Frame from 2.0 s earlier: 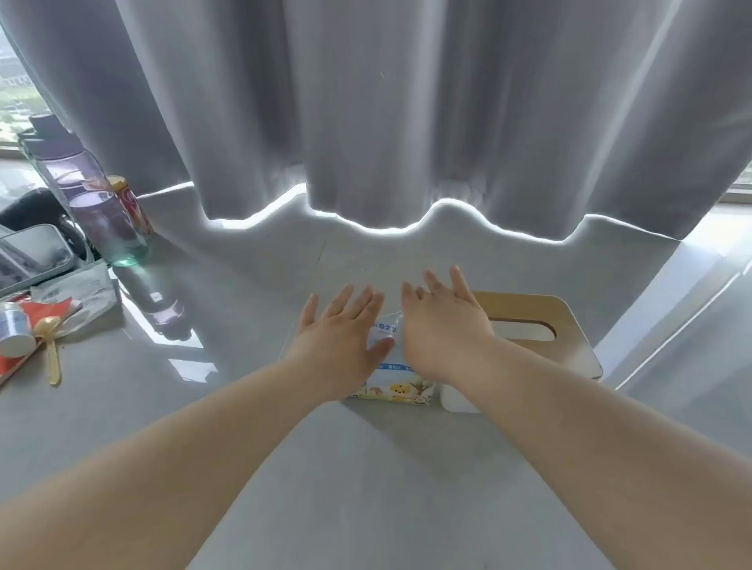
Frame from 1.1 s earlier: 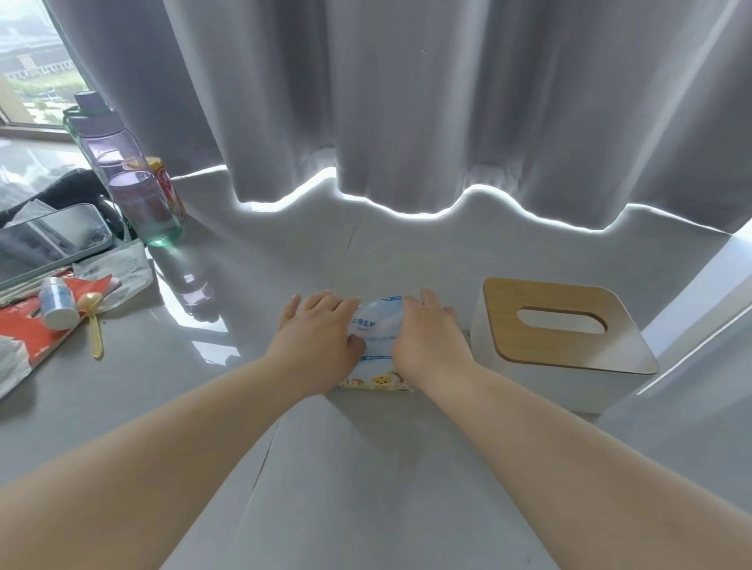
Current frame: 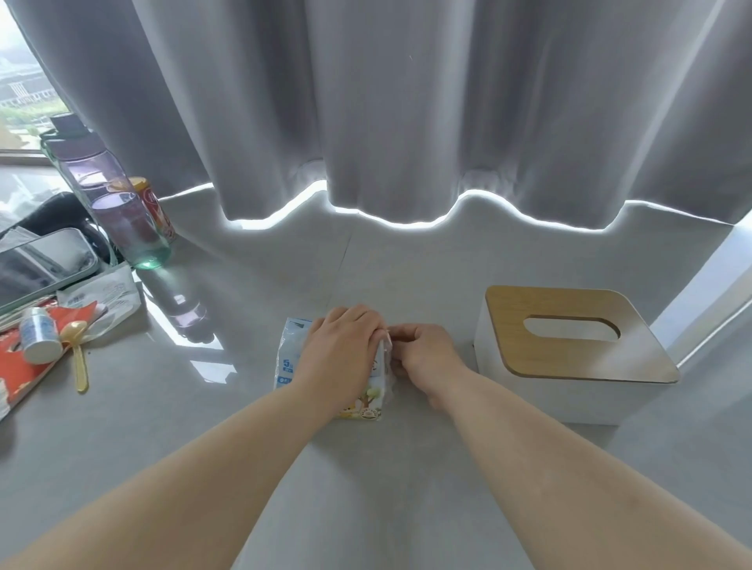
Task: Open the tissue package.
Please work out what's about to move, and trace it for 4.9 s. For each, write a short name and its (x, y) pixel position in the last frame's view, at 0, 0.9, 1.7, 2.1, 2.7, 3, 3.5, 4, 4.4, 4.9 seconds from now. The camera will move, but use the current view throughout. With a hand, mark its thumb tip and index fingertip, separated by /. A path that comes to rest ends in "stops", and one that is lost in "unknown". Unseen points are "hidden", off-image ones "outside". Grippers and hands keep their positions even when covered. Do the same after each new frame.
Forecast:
left hand: (380, 325)/(378, 337) (380, 337)/(395, 340) (385, 329)/(394, 339) (381, 327)/(391, 337) (372, 331)/(382, 344) stops
right hand: (380, 347)/(369, 342) (391, 341)/(390, 345) (405, 337)/(401, 340) (396, 342)/(394, 339) (385, 341)/(378, 347) (392, 340)/(389, 344) (388, 344)/(389, 343) (388, 344)/(389, 347) (392, 345)/(391, 349) (396, 345)/(391, 350)

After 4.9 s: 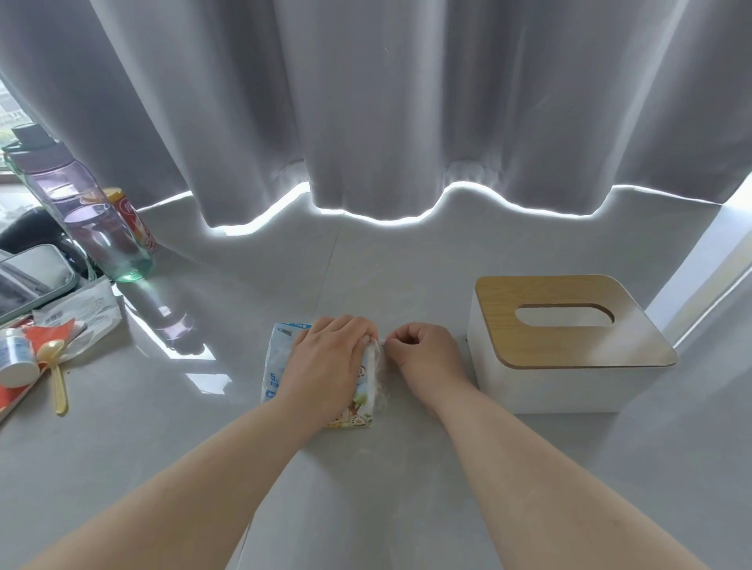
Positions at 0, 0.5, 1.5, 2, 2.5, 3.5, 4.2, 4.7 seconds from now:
left hand: (361, 334)/(373, 346) (360, 335)/(372, 347) (351, 330)/(365, 343) (349, 330)/(363, 341) (345, 330)/(359, 342) (341, 328)/(355, 339) (358, 333)/(357, 341) (373, 363)/(363, 340)
right hand: (387, 344)/(383, 349) (387, 353)/(383, 348) (393, 342)/(382, 337) (416, 330)/(403, 320) (392, 356)/(372, 334) (375, 367)/(358, 365) (372, 362)/(365, 370) (370, 363)/(370, 363)

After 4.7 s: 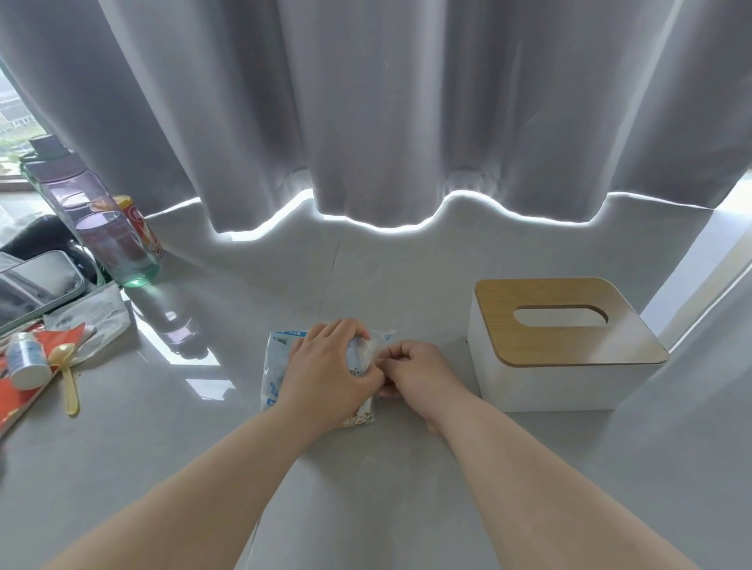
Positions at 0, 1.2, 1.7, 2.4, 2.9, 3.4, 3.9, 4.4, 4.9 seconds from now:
left hand: (378, 365)/(368, 342) (373, 378)/(378, 358) (366, 381)/(363, 384) (364, 422)/(373, 354) (371, 417)/(374, 357) (365, 416)/(369, 357) (393, 409)/(377, 359) (375, 396)/(373, 360) (373, 394)/(371, 359)
right hand: (374, 365)/(374, 364) (372, 378)/(376, 388) (371, 383)/(377, 394) (375, 388)/(362, 381) (376, 380)/(373, 379) (369, 385)/(370, 384) (375, 394)/(379, 383) (380, 390)/(381, 380) (373, 384)/(376, 376)

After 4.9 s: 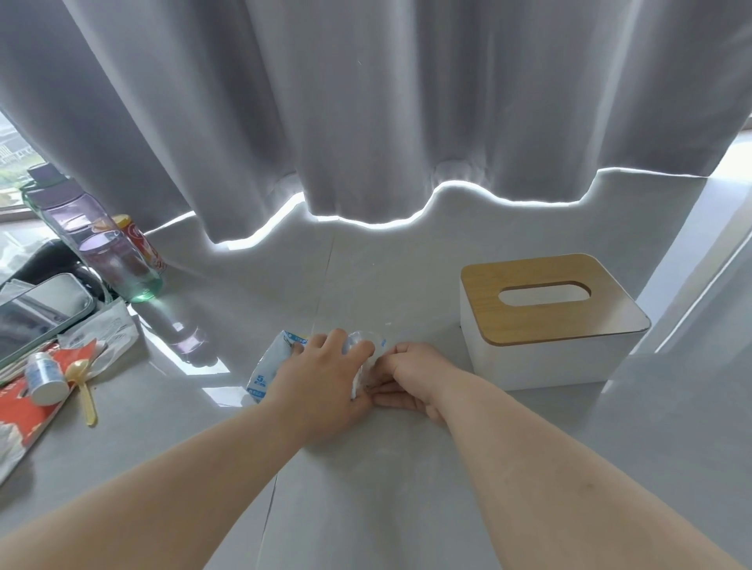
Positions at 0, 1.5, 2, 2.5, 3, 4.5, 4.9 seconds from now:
left hand: (370, 383)/(367, 350) (370, 380)/(378, 338) (368, 381)/(369, 344) (372, 378)/(385, 326) (372, 365)/(359, 295) (367, 369)/(359, 307) (369, 369)/(358, 309)
right hand: (370, 374)/(371, 366) (390, 370)/(375, 366) (377, 373)/(368, 370) (393, 369)/(391, 364) (408, 355)/(393, 347) (356, 400)/(366, 406) (367, 394)/(372, 399)

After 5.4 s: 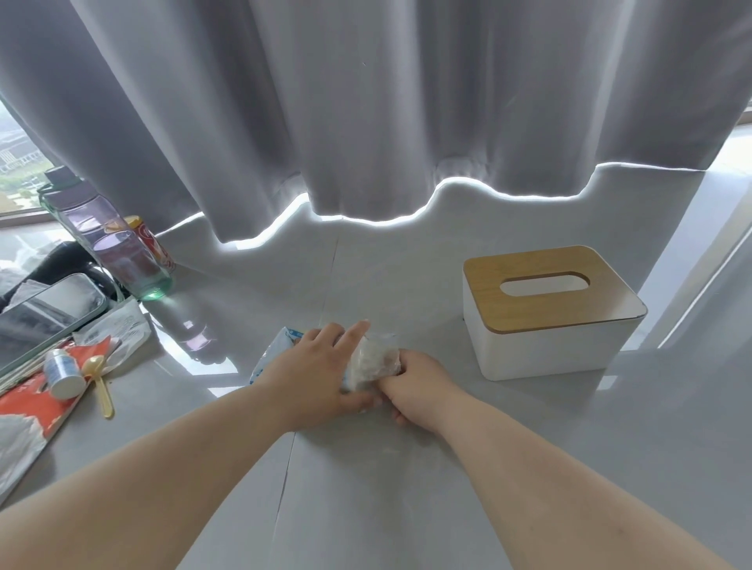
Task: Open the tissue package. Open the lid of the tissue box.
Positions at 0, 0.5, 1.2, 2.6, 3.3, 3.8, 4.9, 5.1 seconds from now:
blue and white tissue package: (313, 370) (317, 367) (312, 367) (319, 364) (331, 358) (342, 362) (350, 345) (350, 345)
left hand: (386, 395)/(371, 310) (383, 407)/(375, 310) (381, 395)/(352, 300) (325, 412)/(311, 351) (359, 377)/(329, 336) (423, 305)/(399, 295) (491, 281)/(482, 280) (489, 279)/(479, 277)
right hand: (378, 378)/(370, 387) (356, 390)/(364, 398) (387, 377)/(385, 388) (396, 403)/(368, 389) (411, 335)/(412, 333) (432, 273)/(437, 280) (609, 274)/(608, 275) (602, 276)/(605, 277)

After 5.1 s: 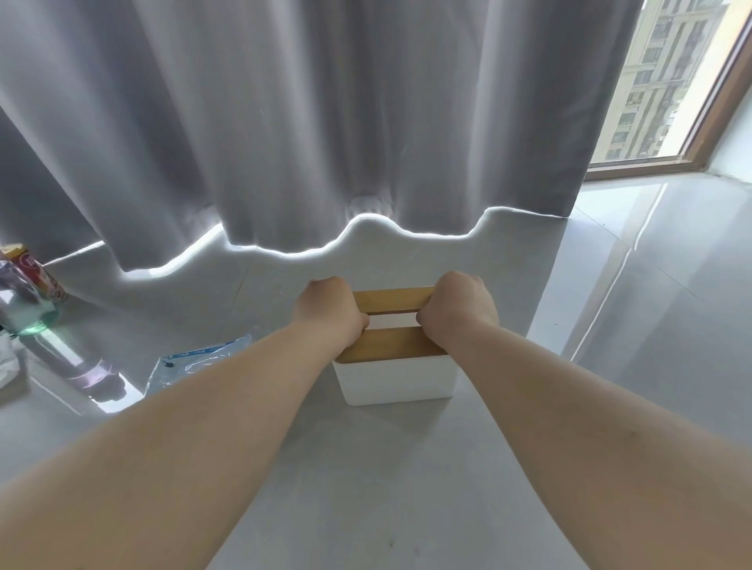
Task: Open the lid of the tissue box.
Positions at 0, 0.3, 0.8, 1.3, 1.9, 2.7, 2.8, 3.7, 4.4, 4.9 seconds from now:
wooden tissue box lid with slot: (394, 322) (375, 326) (362, 331) (355, 333) (370, 333) (364, 332) (365, 333) (338, 352) (218, 523) (222, 526)
left hand: (358, 313)/(344, 313) (332, 313)/(329, 319) (317, 311)/(326, 316) (316, 320)/(314, 318) (361, 386)/(285, 289) (371, 388)/(299, 322) (370, 387)/(295, 324) (318, 406)/(261, 331) outside/(129, 486) outside/(129, 504)
right hand: (445, 312)/(441, 313) (425, 313)/(418, 315) (401, 315)/(394, 314) (392, 314)/(389, 311) (358, 325)/(335, 312) (339, 319)/(313, 308) (343, 315)/(317, 304) (292, 338)/(266, 294) (158, 493)/(156, 439) (174, 510)/(172, 465)

